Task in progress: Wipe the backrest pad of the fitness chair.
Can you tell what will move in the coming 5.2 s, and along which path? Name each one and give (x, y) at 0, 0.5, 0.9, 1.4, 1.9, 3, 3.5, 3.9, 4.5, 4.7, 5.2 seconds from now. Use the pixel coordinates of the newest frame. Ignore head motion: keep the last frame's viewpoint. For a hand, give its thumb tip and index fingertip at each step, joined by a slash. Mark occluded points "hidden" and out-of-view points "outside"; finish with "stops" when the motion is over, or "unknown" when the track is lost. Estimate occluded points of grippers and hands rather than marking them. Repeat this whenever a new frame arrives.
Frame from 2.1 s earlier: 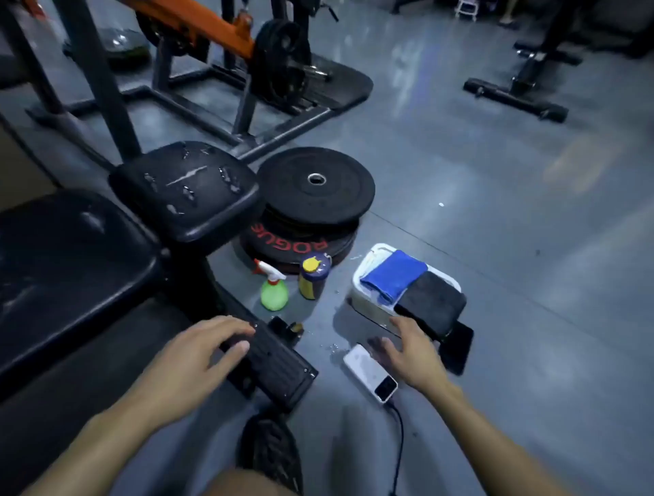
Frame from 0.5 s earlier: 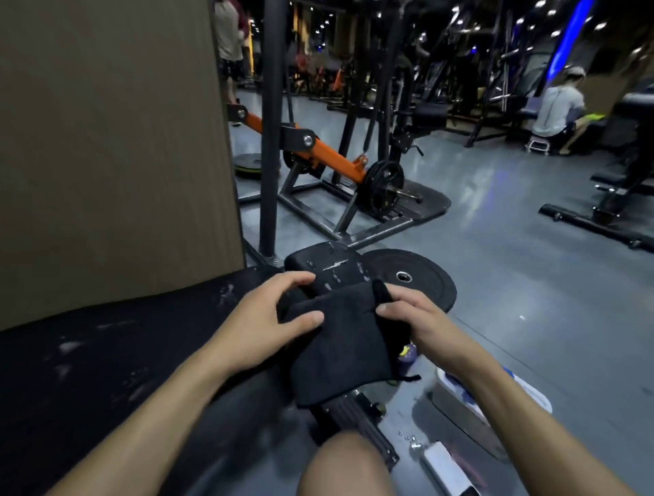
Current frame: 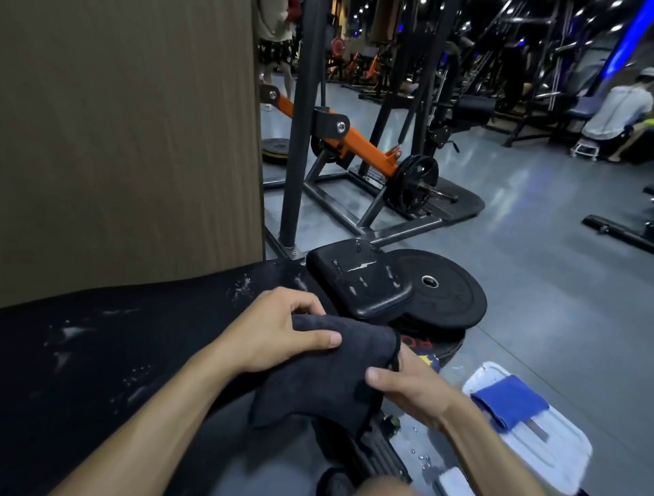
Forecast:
dark gray towel: (327, 370) (450, 281) (406, 276) (397, 270) (390, 263) (382, 268) (386, 264) (372, 254) (373, 253) (366, 241) (357, 238)
left hand: (342, 337)/(323, 332) (328, 311)/(333, 304) (314, 315)/(317, 307) (315, 314)/(318, 305) (313, 314)/(316, 307) (301, 309)/(307, 306) (304, 312)/(310, 305) (313, 313)/(314, 298) stops
right hand: (358, 368)/(340, 331) (456, 272)/(450, 271) (401, 293)/(406, 285) (385, 269)/(399, 252) (381, 263)/(388, 253) (365, 283)/(359, 260) (368, 266)/(376, 251) (365, 259)/(370, 248) (364, 274)/(354, 251) (356, 246)/(358, 236) (351, 226)/(350, 241)

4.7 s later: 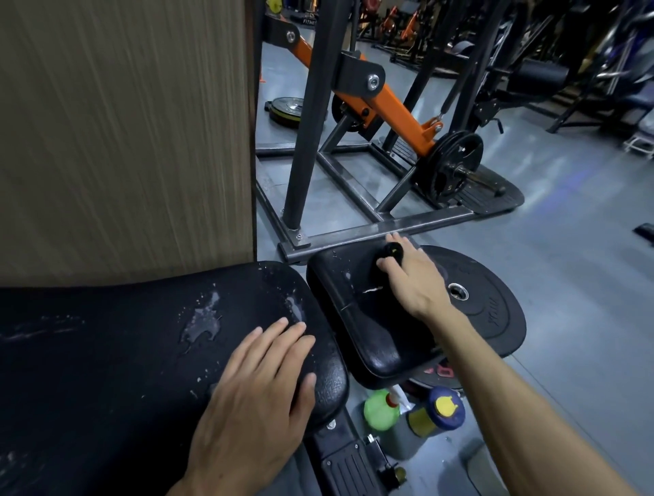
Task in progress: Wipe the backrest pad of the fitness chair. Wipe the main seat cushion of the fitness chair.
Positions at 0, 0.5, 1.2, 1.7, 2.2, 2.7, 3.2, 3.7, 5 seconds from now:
dark gray towel: (399, 256) (387, 248) (369, 254) (360, 300) (361, 303) (379, 249) (380, 264) (422, 281) (338, 376)
left hand: (312, 377)/(310, 342) (311, 378)/(311, 346) (308, 378)/(312, 350) (304, 377)/(310, 353) (302, 378)/(309, 353) (304, 376)/(312, 356) (302, 375)/(310, 357) (306, 379)/(307, 348) outside/(9, 458)
right hand: (382, 259)/(384, 240) (377, 227)/(373, 246) (367, 236)/(357, 250) (358, 327)/(323, 308) (349, 334)/(321, 297) (356, 242)/(351, 244) (361, 274)/(344, 251) (412, 287)/(405, 259) (315, 367)/(310, 334)

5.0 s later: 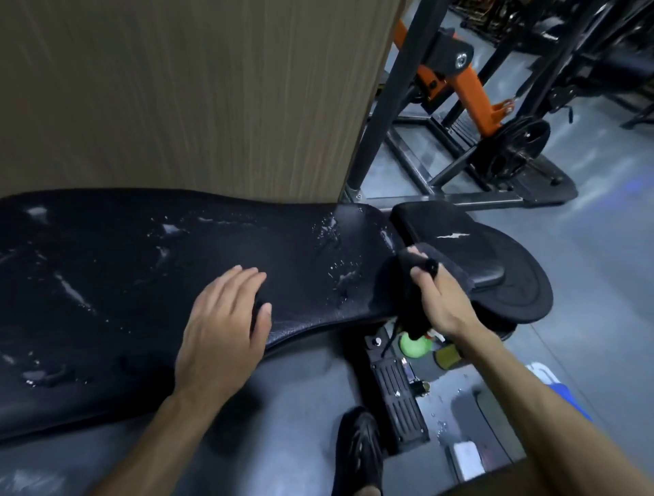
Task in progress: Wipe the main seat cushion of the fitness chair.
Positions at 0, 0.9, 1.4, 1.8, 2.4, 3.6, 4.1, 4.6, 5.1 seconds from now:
dark gray towel: (427, 278) (410, 277) (419, 275) (393, 272) (376, 242) (384, 223) (344, 225) (364, 222) (413, 251)
left hand: (263, 306)/(257, 277) (250, 305)/(257, 282) (247, 305)/(255, 284) (249, 301)/(256, 283) stops
right hand: (415, 268)/(407, 252) (389, 281)/(388, 253) (390, 282)/(392, 255) (368, 283)/(365, 251) (342, 246)/(348, 221) (369, 206)/(370, 202) (332, 231)/(312, 210) (351, 225)/(333, 203) (396, 262)/(381, 234)

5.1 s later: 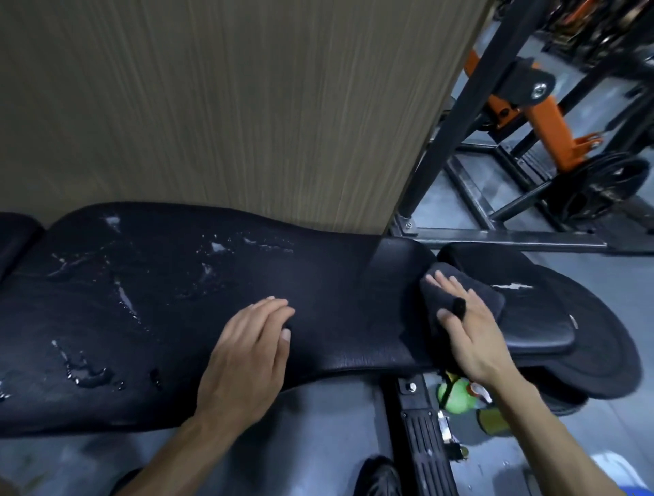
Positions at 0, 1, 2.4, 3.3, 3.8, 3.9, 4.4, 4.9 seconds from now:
dark gray towel: (460, 302) (452, 343) (224, 360) (221, 389) (201, 393) (93, 421) (46, 424) (27, 363)
left hand: (280, 332)/(286, 312) (284, 339)/(286, 319) (136, 369)/(156, 331) (62, 394)/(98, 363) outside/(19, 366) outside/(5, 366) outside outside
right hand: (438, 312)/(425, 277) (422, 356)/(412, 309) (176, 417)/(171, 351) (156, 422)/(195, 348) (133, 425)/(178, 352) (12, 493)/(36, 400) outside outside

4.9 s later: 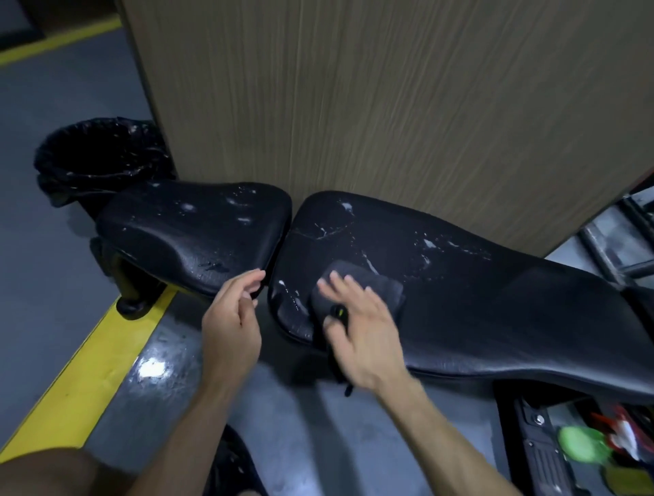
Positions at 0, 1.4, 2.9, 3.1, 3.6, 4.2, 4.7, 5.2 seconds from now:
dark gray towel: (356, 299) (472, 335) (435, 274) (478, 306) (486, 244) (447, 230) (437, 226) (470, 310)
left hand: (238, 294)/(260, 273) (324, 296)/(325, 282) (365, 281)/(365, 263) (364, 283)/(366, 267) (365, 281)/(372, 267) (362, 282)/(369, 266) (360, 284)/(371, 266) (359, 289)/(369, 268)
right hand: (329, 317)/(322, 278) (456, 364)/(430, 319) (393, 282)/(416, 244) (451, 317)/(460, 276) (456, 234)/(477, 219) (425, 219)/(433, 203) (419, 220)/(422, 202) (454, 326)/(438, 280)

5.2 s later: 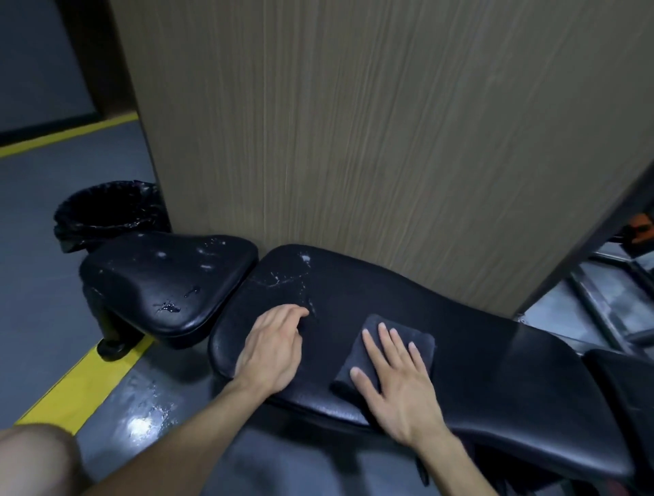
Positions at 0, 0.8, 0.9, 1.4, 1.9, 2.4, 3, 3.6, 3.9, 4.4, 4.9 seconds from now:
dark gray towel: (386, 358) (336, 307) (319, 287) (274, 272) (258, 285) (276, 302) (236, 327) (262, 266) (290, 250) (413, 292) (299, 264)
left hand: (292, 334)/(305, 314) (214, 336)/(229, 321) (207, 337)/(231, 320) (210, 331)/(223, 323) (204, 321)/(211, 327) (207, 315)/(212, 316) (205, 298)/(216, 300) (234, 305)/(233, 312) (234, 309)/(233, 311) (243, 308)/(253, 299) (189, 292)/(208, 294)
right hand: (362, 372)/(366, 328) (298, 311)/(324, 280) (282, 290)/(309, 263) (244, 282)/(259, 253) (226, 297)/(239, 265) (239, 310)/(262, 276) (208, 354)/(211, 307) (235, 285)/(242, 258) (260, 253)/(275, 235) (388, 288)/(409, 274) (266, 267)/(290, 246)

